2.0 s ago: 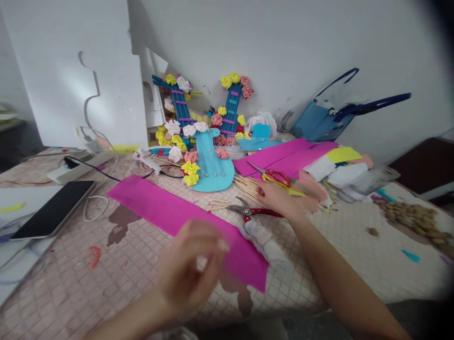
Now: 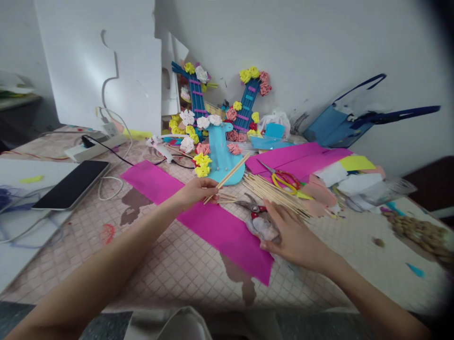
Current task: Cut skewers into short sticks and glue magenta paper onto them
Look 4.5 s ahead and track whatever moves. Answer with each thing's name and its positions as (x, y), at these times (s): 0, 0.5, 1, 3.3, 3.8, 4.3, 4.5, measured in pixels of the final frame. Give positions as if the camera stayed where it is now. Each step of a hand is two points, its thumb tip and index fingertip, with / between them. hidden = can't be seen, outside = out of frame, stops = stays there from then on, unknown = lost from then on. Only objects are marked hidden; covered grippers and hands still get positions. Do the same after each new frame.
red-handled pruning shears: (258, 210) (258, 212) (279, 219) hidden hidden (256, 223) (254, 221)
white cloth rag: (267, 230) (266, 230) (306, 245) hidden hidden (294, 257) (291, 256)
small bunch of bamboo skewers: (227, 178) (226, 189) (228, 194) hidden hidden hidden hidden
short bamboo stick: hidden hidden hidden hidden (223, 199) (228, 210) (230, 213)
left hand: (221, 192)/(220, 191) (212, 194)/(219, 194) (212, 193)/(217, 196) (224, 200)/(222, 201) (223, 200)/(221, 203) (234, 211)/(226, 218) (234, 213)/(229, 221)
right hand: (261, 239)/(265, 199) (266, 239)/(264, 204) (291, 245)/(276, 231) unknown

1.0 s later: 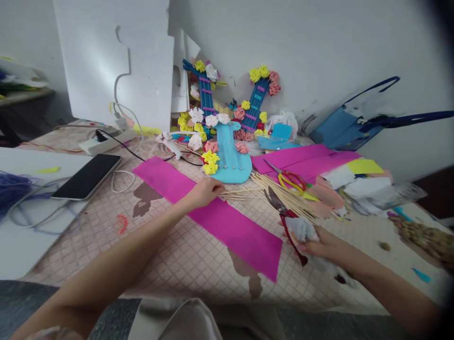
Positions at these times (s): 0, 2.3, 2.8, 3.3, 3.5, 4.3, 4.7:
red-handled pruning shears: (286, 217) hidden hidden (265, 220) (263, 218) (265, 223) (265, 221)
white cloth rag: (312, 244) hidden hidden (302, 253) (299, 252) (298, 258) (297, 256)
short bamboo stick: hidden hidden (231, 195) (237, 207) (238, 209) (240, 214) (239, 214)
left hand: (220, 190)/(224, 193) (231, 197)/(229, 198) (230, 197)/(228, 200) (243, 208)/(234, 214) (243, 210)/(237, 217) (244, 215)/(237, 222) (244, 216)/(237, 222)

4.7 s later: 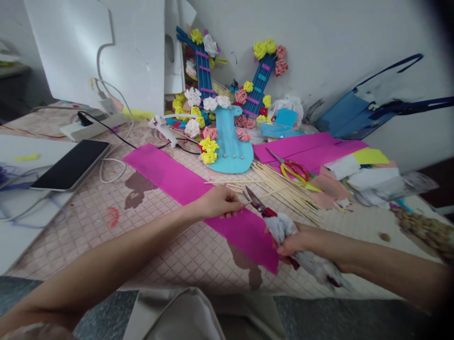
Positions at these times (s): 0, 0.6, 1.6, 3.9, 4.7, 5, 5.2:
red-handled pruning shears: (268, 214) (267, 211) (267, 208) (254, 201) (255, 206) stops
white cloth rag: (302, 250) (302, 248) (302, 239) (289, 229) (287, 235) (292, 236) (289, 238)
long magenta paper strip: (201, 203) (201, 203) (201, 203) (201, 203) (201, 209) (201, 211) (196, 232)
short bamboo stick: (240, 207) (238, 204) (239, 205) (228, 199) (229, 203) stops
left hand: (246, 208)/(238, 215) (243, 203)/(237, 213) (245, 206)/(238, 215) (263, 260)/(263, 243) unknown
right hand: (278, 252)/(276, 248) (281, 249)/(273, 243) (269, 229)/(276, 234) (264, 233)/(269, 236) (264, 235)/(268, 239) (268, 236)/(269, 241) (267, 239)/(263, 239)

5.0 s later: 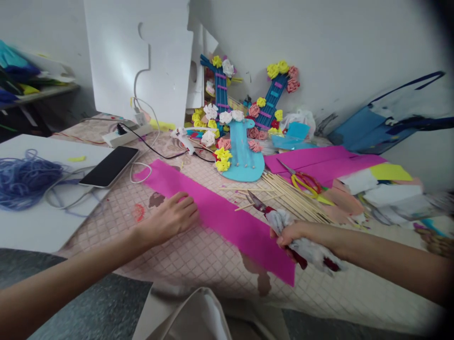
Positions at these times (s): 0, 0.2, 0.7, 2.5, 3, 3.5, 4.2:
red-handled pruning shears: (270, 212) (267, 215) (266, 207) (254, 212) stops
white cloth rag: (302, 244) (299, 246) (292, 240) (280, 239) (280, 240) (277, 234) (277, 238)
long magenta paper strip: (216, 212) (212, 230) (202, 224) stops
short bamboo stick: (244, 208) (243, 210) (242, 198) (233, 208) stops
left hand: (190, 217)/(197, 221) (191, 242)/(202, 238) (286, 259)/(284, 244) (310, 251)/(301, 238) (310, 251)/(304, 239) (309, 244)/(302, 237) (305, 245)/(297, 235)
right hand: (278, 242)/(279, 247) (277, 246)/(273, 246) (269, 240)/(266, 242) (268, 239)/(271, 243) (268, 243)/(272, 247) (264, 239)/(266, 241) (266, 241)/(267, 243)

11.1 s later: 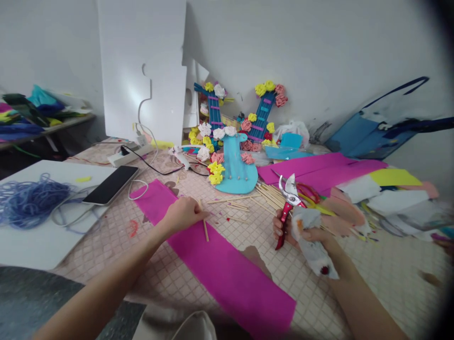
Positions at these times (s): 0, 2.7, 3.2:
short bamboo stick: (205, 225) (246, 172) hidden
left hand: (207, 212)/(195, 221) (234, 172)/(237, 174) (225, 214)/(228, 212)

